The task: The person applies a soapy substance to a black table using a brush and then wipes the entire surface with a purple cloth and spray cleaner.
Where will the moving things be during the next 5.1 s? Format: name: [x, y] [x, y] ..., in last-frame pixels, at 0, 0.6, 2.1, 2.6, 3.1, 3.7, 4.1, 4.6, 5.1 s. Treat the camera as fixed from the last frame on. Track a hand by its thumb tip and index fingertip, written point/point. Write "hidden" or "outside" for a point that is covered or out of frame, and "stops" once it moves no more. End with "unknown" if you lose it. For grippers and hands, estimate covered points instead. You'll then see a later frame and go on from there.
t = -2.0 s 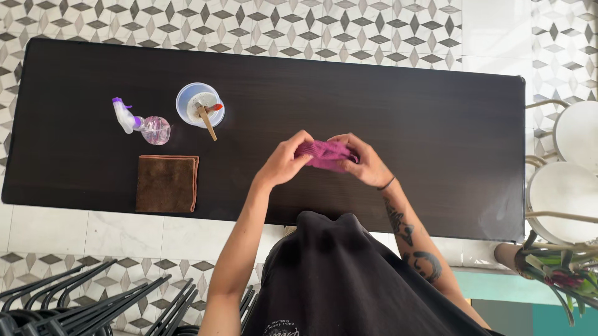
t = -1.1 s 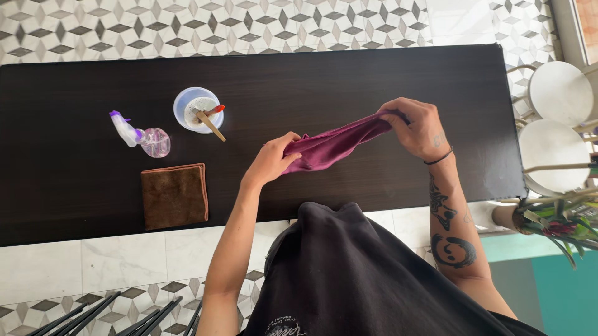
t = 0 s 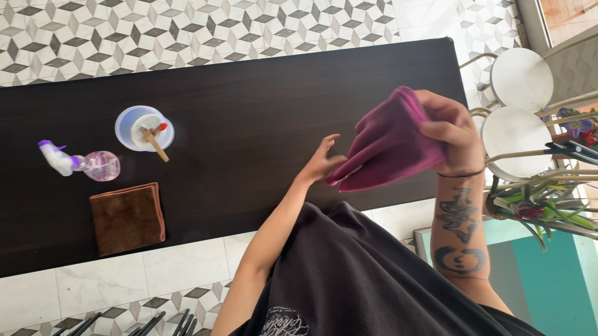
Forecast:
purple cloth: [391, 143] [396, 136] [340, 157] [330, 117] [330, 138] [328, 140] [356, 130] [358, 123] [328, 100]
left hand: [339, 150]/[339, 134] [343, 144]/[347, 134] [296, 132]/[296, 124] [279, 101]/[279, 96] [284, 166]/[274, 159] [283, 165]/[272, 164] [331, 143]/[320, 125] [336, 91]/[335, 86] [334, 141]/[335, 134]
right hand: [430, 128]/[406, 102] [467, 109]/[448, 96] [391, 124]/[386, 122] [388, 79]/[387, 76] [388, 145]/[389, 137] [379, 137]/[381, 134] [394, 123]/[381, 97] [382, 92]/[372, 66] [381, 127]/[371, 120]

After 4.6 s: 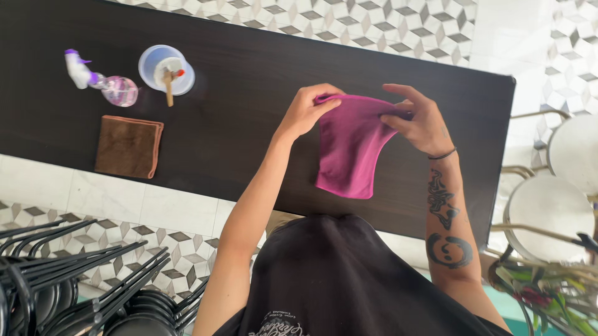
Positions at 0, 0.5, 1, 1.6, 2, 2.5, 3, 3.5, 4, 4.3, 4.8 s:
purple cloth: [353, 142] [331, 109] [323, 148] [322, 128] [326, 131] [272, 145] [230, 150] [235, 150] [270, 148] [266, 131] [284, 149]
clear spray bottle with purple nozzle: [104, 84] [104, 84] [104, 84] [104, 84] [104, 84] [104, 84] [91, 109] [243, 178] [379, 233] [444, 261] [443, 216]
left hand: [341, 102]/[343, 97] [320, 151]/[324, 145] [307, 193]/[310, 189] [285, 164]/[280, 154] [210, 166]/[208, 160] [113, 84]/[79, 69] [81, 111]/[78, 102] [234, 187]/[238, 170] [284, 154]/[277, 129] [279, 127]/[262, 108] [296, 148]/[282, 130]
right hand: [386, 120]/[386, 89] [375, 154]/[367, 143] [346, 187]/[341, 181] [326, 149]/[332, 129] [308, 138]/[318, 117] [248, 148]/[267, 131] [208, 168]/[220, 140] [233, 173]/[252, 156] [388, 212]/[388, 208] [466, 243]/[463, 241] [444, 197]/[442, 194]

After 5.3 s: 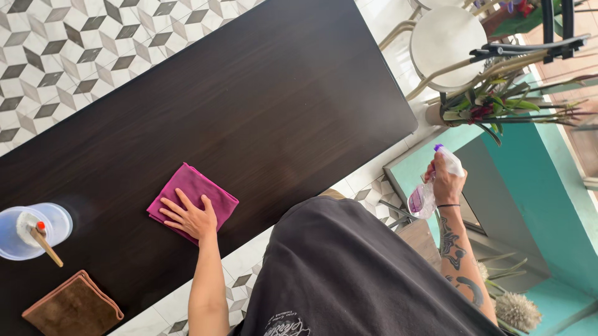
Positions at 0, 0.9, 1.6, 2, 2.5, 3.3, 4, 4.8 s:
purple cloth: [192, 203] [249, 174] [338, 85] [289, 73] [355, 64] [357, 49] [268, 14] [258, 17]
clear spray bottle with purple nozzle: [434, 182] [400, 131] [436, 62] [448, 70] [440, 51] [269, 95] [201, 104] [198, 104]
left hand: [203, 195]/[175, 188] [260, 167]/[235, 158] [356, 88]/[342, 64] [300, 68]/[281, 52] [369, 68]/[357, 45] [269, 112]/[250, 108] [208, 136]/[188, 136] [269, 147]/[248, 140]
right hand: [436, 154]/[429, 161] [391, 107]/[386, 117] [420, 53]/[414, 61] [437, 63]/[430, 68] [430, 52]/[420, 55] [321, 79]/[327, 44] [247, 38]/[247, 2] [241, 35]/[241, 3]

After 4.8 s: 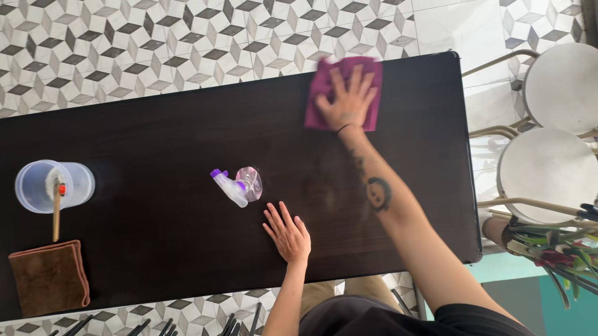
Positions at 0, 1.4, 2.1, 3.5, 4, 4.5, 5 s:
purple cloth: [344, 94] [443, 255] [365, 266] [430, 124] [286, 163] [411, 122] [251, 148]
clear spray bottle with purple nozzle: [239, 186] [239, 186] [239, 186] [239, 186] [239, 186] [239, 186] [197, 183]
left hand: [296, 217]/[280, 202] [276, 216]/[263, 197] [277, 217]/[264, 198] [292, 223]/[277, 204] [286, 225]/[267, 210] [255, 199]/[216, 185] [212, 182]/[202, 171]
right hand: [319, 98]/[335, 69] [413, 249]/[445, 230] [337, 276]/[351, 244] [414, 114]/[446, 99] [273, 174]/[280, 146] [387, 112]/[424, 96] [241, 169]/[236, 139]

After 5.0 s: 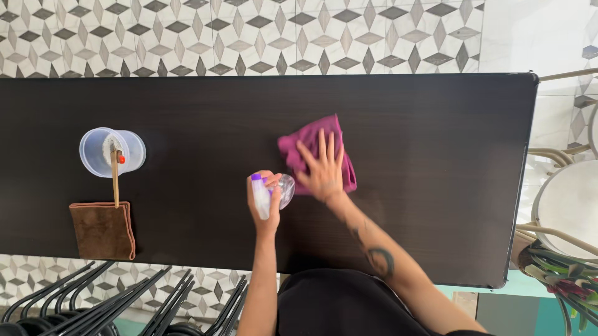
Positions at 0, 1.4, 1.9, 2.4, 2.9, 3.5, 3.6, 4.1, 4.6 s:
purple cloth: [318, 156] [400, 289] [373, 262] [251, 121] [304, 207] [180, 138] [177, 173] [308, 190] [183, 224]
clear spray bottle with purple nozzle: [271, 192] outside [188, 313] [131, 223] [117, 198] [123, 199] [121, 194] [114, 202] [114, 205]
left hand: [278, 187]/[269, 173] outside/[187, 330] [208, 290]/[207, 286] [153, 208]/[141, 198] [138, 188]/[123, 176] [146, 184]/[128, 170] [143, 180]/[128, 167] [141, 185]/[123, 173] [139, 188]/[123, 174]
right hand: [299, 171]/[300, 142] [385, 276]/[414, 270] [350, 243]/[375, 235] [228, 123]/[230, 101] [291, 205]/[304, 187] [165, 152]/[165, 121] [168, 194]/[161, 167] [290, 188]/[310, 171] [169, 236]/[166, 210]

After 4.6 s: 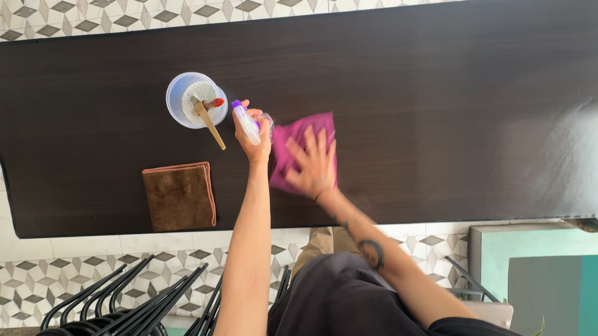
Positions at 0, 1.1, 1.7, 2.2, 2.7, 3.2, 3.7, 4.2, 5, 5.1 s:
purple cloth: [305, 154] [325, 179] [527, 56] [422, 114] [520, 31] [437, 119] [573, 100] [466, 112] [543, 8] [499, 24]
clear spray bottle with purple nozzle: [253, 123] [259, 126] [269, 114] stops
left hand: [260, 117]/[247, 101] [261, 120]/[249, 104] [265, 130]/[228, 142] [365, 132]/[351, 120] [378, 129]/[356, 116] [371, 132]/[353, 116] [367, 128]/[348, 111] [360, 132]/[340, 113] [416, 142]/[396, 125] [417, 142]/[399, 124]
right hand: [287, 169]/[289, 138] [314, 197]/[310, 168] [500, 53]/[536, 30] [403, 131]/[405, 99] [494, 29]/outside [417, 134]/[423, 102] [547, 93]/[588, 74] [451, 133]/[450, 102] [513, 7]/outside [470, 40]/[486, 2]

